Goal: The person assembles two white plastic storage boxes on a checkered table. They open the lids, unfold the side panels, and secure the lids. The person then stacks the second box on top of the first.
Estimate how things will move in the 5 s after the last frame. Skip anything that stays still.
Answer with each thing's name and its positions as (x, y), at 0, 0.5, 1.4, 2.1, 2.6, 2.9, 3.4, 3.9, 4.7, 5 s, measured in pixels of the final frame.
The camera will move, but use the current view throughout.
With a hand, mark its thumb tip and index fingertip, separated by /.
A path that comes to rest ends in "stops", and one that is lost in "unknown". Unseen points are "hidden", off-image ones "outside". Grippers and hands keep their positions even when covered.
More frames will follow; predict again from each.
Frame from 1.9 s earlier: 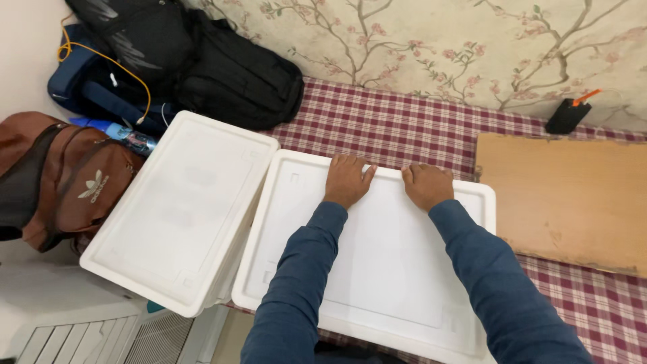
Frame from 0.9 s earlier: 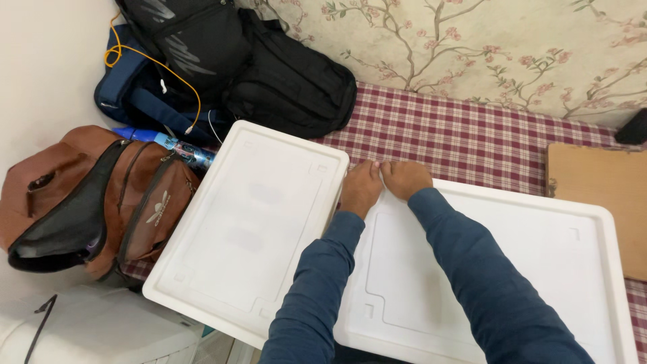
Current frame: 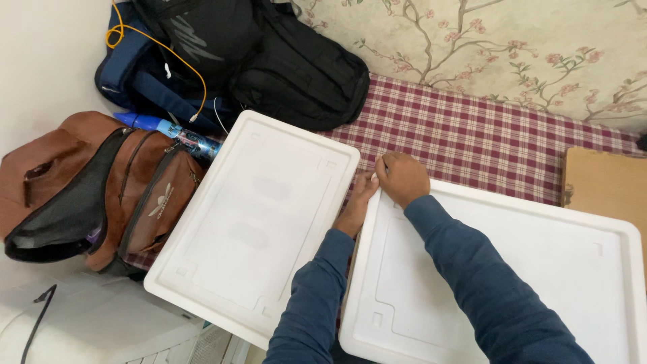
assembled white storage box with tinted doors: (500, 285) (501, 283) (499, 283) (499, 275) (497, 271) (492, 284) (493, 291) (499, 288) (496, 295) (507, 298)
left hand: (375, 179)/(380, 173) (374, 179)/(379, 178) (368, 180)/(379, 175) (381, 186)/(376, 171) (384, 197)/(376, 173) (385, 198)/(377, 174) (383, 198)/(369, 178) (383, 199)/(370, 178) (377, 206)/(362, 193) (380, 237)/(369, 210)
right hand: (378, 158)/(384, 166) (382, 153)/(386, 164) (370, 173)/(381, 172) (372, 172)/(378, 169) (372, 159)/(381, 165) (377, 169)/(391, 168) (386, 190)/(397, 174) (387, 191)/(398, 173) (406, 203)/(419, 177) (431, 242)/(443, 217)

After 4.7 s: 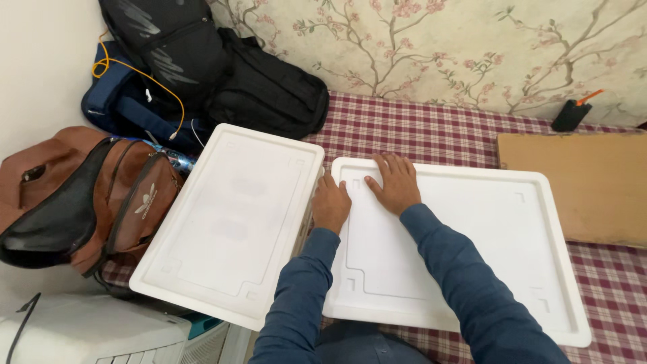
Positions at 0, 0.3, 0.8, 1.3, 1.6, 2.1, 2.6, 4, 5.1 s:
assembled white storage box with tinted doors: (450, 246) (454, 241) (448, 249) (454, 259) (450, 235) (447, 170) (437, 125) (439, 97) (435, 105)
left hand: (344, 184)/(330, 175) (347, 207)/(335, 184) (420, 293)/(407, 271) (422, 331)/(439, 307) (419, 305)/(434, 283) (421, 232)/(427, 208) (412, 171)/(420, 150) (421, 154)/(421, 122) (421, 292)/(389, 266)
right hand: (367, 178)/(376, 156) (391, 208)/(399, 187) (436, 312)/(445, 280) (493, 335)/(488, 312) (488, 308)/(481, 290) (471, 230)/(467, 213) (456, 167)/(455, 149) (449, 153)/(456, 122) (426, 284)/(433, 253)

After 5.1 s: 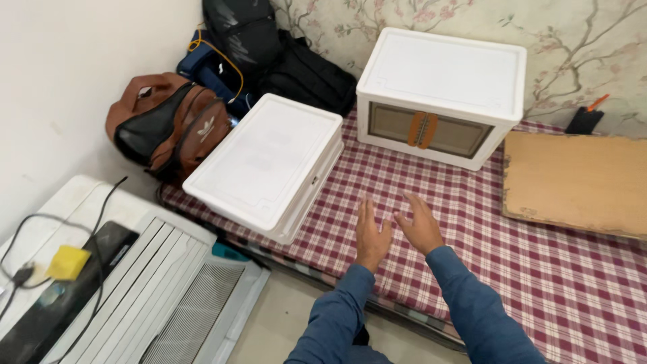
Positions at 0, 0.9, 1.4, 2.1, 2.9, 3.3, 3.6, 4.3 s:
white rectangular plastic lid: (265, 159) (265, 159) (280, 154) (288, 169) (297, 185) (338, 198) (371, 215) (421, 240)
white collapsible box with orange handles: hidden hidden hidden hidden hidden hidden (361, 225) (414, 246)
left hand: (388, 218)/(367, 197) (275, 219)/(244, 219) (269, 214)/(250, 214) (266, 227)/(255, 223) (266, 245)/(262, 235) (297, 261)/(291, 247) (325, 264)/(318, 252) (354, 275)/(356, 273)
right hand: (395, 214)/(406, 194) (302, 213)/(320, 209) (278, 202)/(296, 203) (278, 221)/(289, 224) (302, 214)/(314, 222) (340, 241)/(347, 247) (370, 258)/(370, 263) (402, 279)/(398, 282)

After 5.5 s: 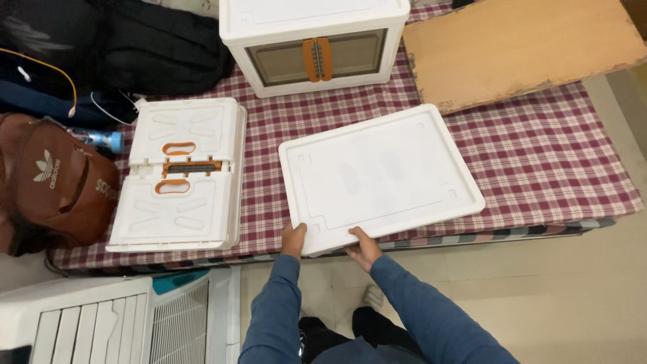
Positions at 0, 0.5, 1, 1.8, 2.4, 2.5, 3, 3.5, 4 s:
white rectangular plastic lid: (379, 177) (379, 182) (434, 180) (584, 159) (612, 156) (614, 154) (602, 156) (598, 154) (588, 159)
white collapsible box with orange handles: (376, 187) (372, 184) (369, 182) (369, 182) (369, 182) (369, 182) (369, 182) (369, 182) (370, 174)
left hand: (304, 226)/(306, 222) (310, 236)/(300, 233) (352, 213)/(341, 207) (475, 181)/(455, 176) (513, 182)/(497, 178) (511, 182)/(498, 176) (502, 199)/(487, 184) (481, 191)/(469, 178) (391, 201)/(381, 190)
right hand: (352, 228)/(348, 229) (377, 227)/(375, 229) (425, 216)/(423, 217) (571, 199)/(556, 201) (606, 185)/(590, 191) (599, 187)/(583, 194) (574, 201)/(572, 213) (542, 191)/(559, 193) (423, 195)/(434, 175)

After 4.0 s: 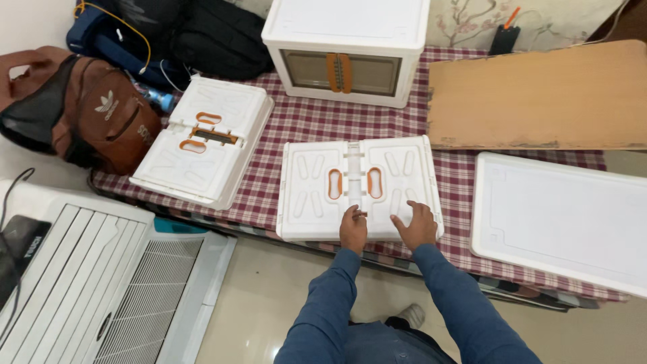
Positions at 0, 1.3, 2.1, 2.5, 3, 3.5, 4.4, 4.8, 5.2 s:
white collapsible box with orange handles: (358, 189) (355, 192) (368, 195) (370, 189) (383, 186) (370, 189) (363, 190) (363, 185) (356, 179)
left hand: (362, 216)/(357, 203) (385, 194)/(386, 186) (397, 196)/(397, 186) (342, 201)/(342, 192) (283, 219)/(285, 210) (263, 215)/(262, 203) (266, 214)/(261, 197) (296, 210)/(289, 199) (299, 210)/(288, 202)
right hand: (393, 218)/(410, 203) (427, 215)/(431, 212) (439, 209)/(449, 205) (367, 213)/(374, 201) (339, 212)/(348, 206) (279, 202)/(279, 194) (277, 213)/(275, 194) (343, 213)/(344, 195) (358, 213)/(356, 193)

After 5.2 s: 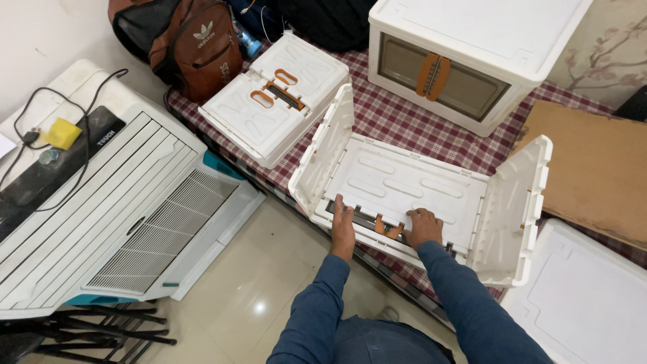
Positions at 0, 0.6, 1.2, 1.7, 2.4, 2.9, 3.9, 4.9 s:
white collapsible box with orange handles: (412, 197) (412, 199) (427, 188) (439, 179) (428, 184) (418, 181) (425, 203) (428, 201)
left hand: (349, 209)/(340, 195) (362, 202)/(348, 187) (370, 109)/(359, 84) (371, 107)/(357, 88) (443, 144)/(462, 116) (441, 152)/(467, 118) (409, 189)/(408, 179) (405, 181)/(403, 169)
right hand: (402, 232)/(408, 212) (410, 200)/(408, 191) (454, 134)/(451, 126) (462, 123)/(457, 114) (464, 125)/(500, 111) (519, 150)/(566, 147) (443, 171)/(453, 160) (418, 188)/(432, 179)

